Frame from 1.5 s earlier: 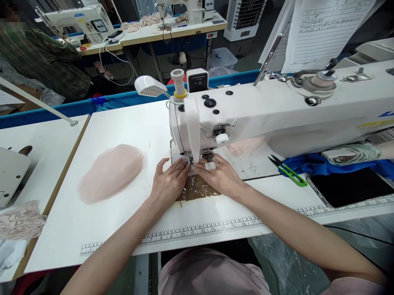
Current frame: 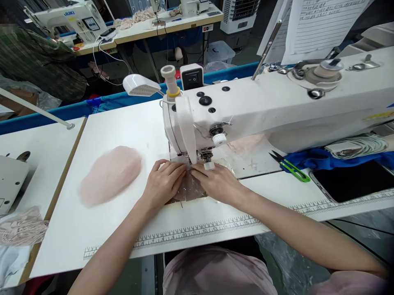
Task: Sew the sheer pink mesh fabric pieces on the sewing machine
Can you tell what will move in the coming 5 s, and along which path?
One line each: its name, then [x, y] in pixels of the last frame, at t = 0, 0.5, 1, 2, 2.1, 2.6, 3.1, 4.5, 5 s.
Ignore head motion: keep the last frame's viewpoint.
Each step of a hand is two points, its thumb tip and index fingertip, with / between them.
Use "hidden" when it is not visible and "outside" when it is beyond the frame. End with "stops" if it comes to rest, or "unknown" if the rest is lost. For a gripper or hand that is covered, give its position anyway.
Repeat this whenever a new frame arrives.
sheer pink mesh fabric piece: [190, 181] [194, 181] [197, 181] [197, 181] [198, 181] [193, 178] [193, 181] [193, 177] [192, 173]
left hand: [181, 173]/[189, 167] [187, 176]/[192, 170] [191, 179]/[194, 169] [192, 179]/[194, 167] [192, 181]/[194, 167] [188, 184]/[195, 177] [189, 182]/[195, 172] stops
right hand: [204, 174]/[194, 172] [207, 172]/[199, 173] [203, 167]/[198, 165] [200, 171]/[199, 168] [201, 172]/[199, 171] [201, 179]/[197, 176] [201, 179]/[200, 183] [201, 175]/[195, 176] [200, 176]/[195, 175]

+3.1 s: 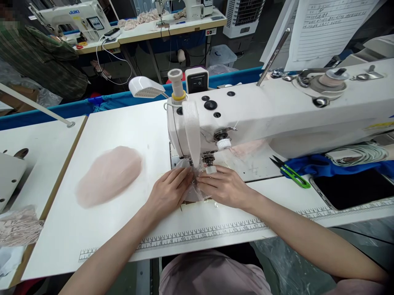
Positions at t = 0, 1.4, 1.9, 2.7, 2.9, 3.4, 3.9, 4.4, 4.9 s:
sheer pink mesh fabric piece: [194, 184] [193, 180] [193, 176] [192, 173] [191, 170] [191, 167] [192, 177] [188, 190] [188, 188]
left hand: [189, 184]/[195, 174] [188, 184]/[196, 175] [188, 184]/[194, 176] [189, 182]/[192, 169] [189, 179]/[191, 165] [189, 175]/[189, 161] [191, 190]/[199, 178] [182, 182]/[175, 190] [177, 183]/[174, 185]
right hand: [202, 182]/[200, 186] [202, 178]/[196, 179] [201, 179]/[196, 177] [199, 178]/[195, 174] [198, 175]/[196, 171] [203, 168]/[201, 164] [220, 160]/[211, 162] [206, 171]/[206, 175] [197, 186]/[195, 191]

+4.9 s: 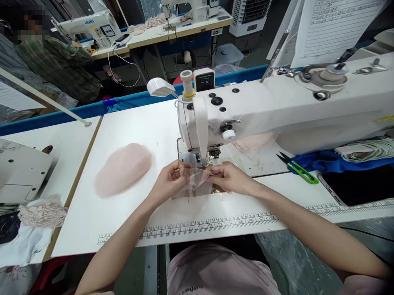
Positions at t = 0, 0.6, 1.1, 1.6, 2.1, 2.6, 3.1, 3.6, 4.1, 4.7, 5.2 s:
sheer pink mesh fabric piece: [196, 180] [195, 180] [196, 183] [195, 183] [196, 182] [197, 181] [198, 185] [201, 190] [198, 188] [200, 185] [202, 180]
left hand: [185, 176]/[183, 177] [188, 171]/[190, 171] [190, 177]/[193, 174] [200, 179]/[193, 180] [194, 176]/[198, 173] [194, 176]/[197, 174] [195, 178]/[194, 178] [198, 185]/[204, 182] [197, 180]/[195, 172] [201, 184]/[208, 172] [198, 176]/[202, 166]
right hand: [204, 179]/[202, 184] [205, 180]/[207, 169] [202, 180]/[203, 178] [201, 180]/[204, 177] [202, 177]/[201, 175] [202, 178]/[199, 176] [201, 180]/[197, 180] [208, 192]/[204, 199] [203, 172]/[202, 176] [205, 165]/[208, 171] [206, 171]/[209, 173]

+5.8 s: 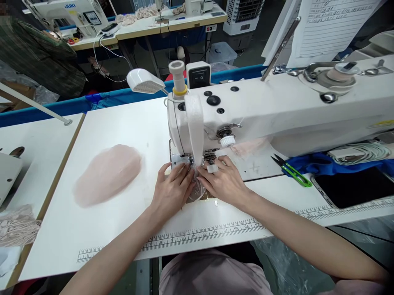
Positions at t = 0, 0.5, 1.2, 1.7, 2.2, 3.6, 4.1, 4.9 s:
left hand: [191, 180]/[197, 170] [191, 178]/[196, 167] [178, 185]/[185, 190] [187, 183]/[189, 185] [187, 183]/[191, 175] [189, 168]/[190, 166] [192, 191]/[192, 177] [186, 181]/[194, 170]
right hand: [200, 175]/[200, 172] [199, 173]/[198, 170] [203, 180]/[200, 183] [203, 180]/[198, 182] [198, 181]/[191, 182] [197, 187]/[195, 188] [199, 185]/[196, 186] [199, 177]/[195, 178]

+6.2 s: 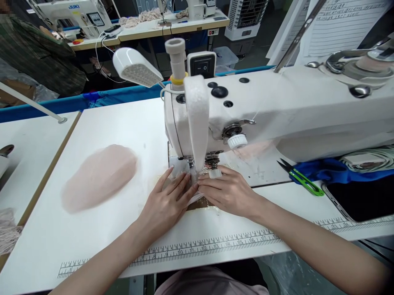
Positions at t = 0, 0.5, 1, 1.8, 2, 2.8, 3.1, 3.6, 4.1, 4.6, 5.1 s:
sheer pink mesh fabric piece: [195, 186] [194, 179] [193, 178] [192, 174] [192, 173] [191, 186] [193, 189] [194, 180] [195, 176] stops
left hand: [187, 196]/[199, 185] [187, 187]/[196, 177] [186, 185]/[195, 175] [184, 181]/[195, 171] [184, 179]/[195, 169] [192, 191]/[185, 178] [179, 177]/[191, 170] [175, 177]/[192, 172] [179, 183]/[192, 174] stops
right hand: [203, 186]/[202, 194] [203, 178]/[199, 183] [203, 176]/[198, 178] [203, 174]/[197, 176] [201, 173]/[196, 176] [211, 170]/[199, 174] [205, 180]/[195, 184] [199, 178]/[198, 172] [201, 174]/[197, 162] [202, 172]/[196, 164] [202, 177]/[197, 168]

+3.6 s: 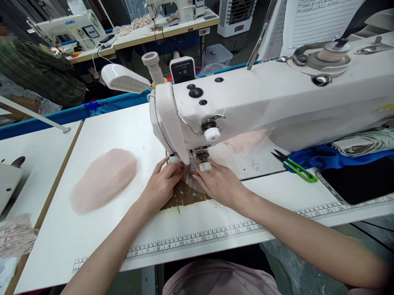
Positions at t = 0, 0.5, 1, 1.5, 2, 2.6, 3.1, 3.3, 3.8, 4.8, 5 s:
sheer pink mesh fabric piece: [191, 176] [192, 172] [193, 172] [193, 172] [190, 170] [190, 169] [190, 169] [189, 169] [188, 168] [187, 165] [187, 165]
left hand: [173, 175]/[189, 169] [178, 180]/[190, 171] [180, 180]/[189, 171] [180, 180]/[190, 169] [179, 181]/[189, 168] [180, 181]/[189, 169] [181, 180]/[190, 167] [182, 182]/[190, 169] [182, 179]/[189, 165] [181, 172]/[185, 158] [180, 173]/[185, 159]
right hand: [195, 174]/[194, 168] [198, 170]/[193, 159] [198, 168]/[193, 161] [198, 173]/[193, 165] [199, 172]/[194, 176] [199, 172]/[194, 176] [199, 168]/[193, 173] [195, 175]/[192, 173] [195, 177]/[191, 173] [193, 170]/[196, 169] [197, 169]/[197, 168]

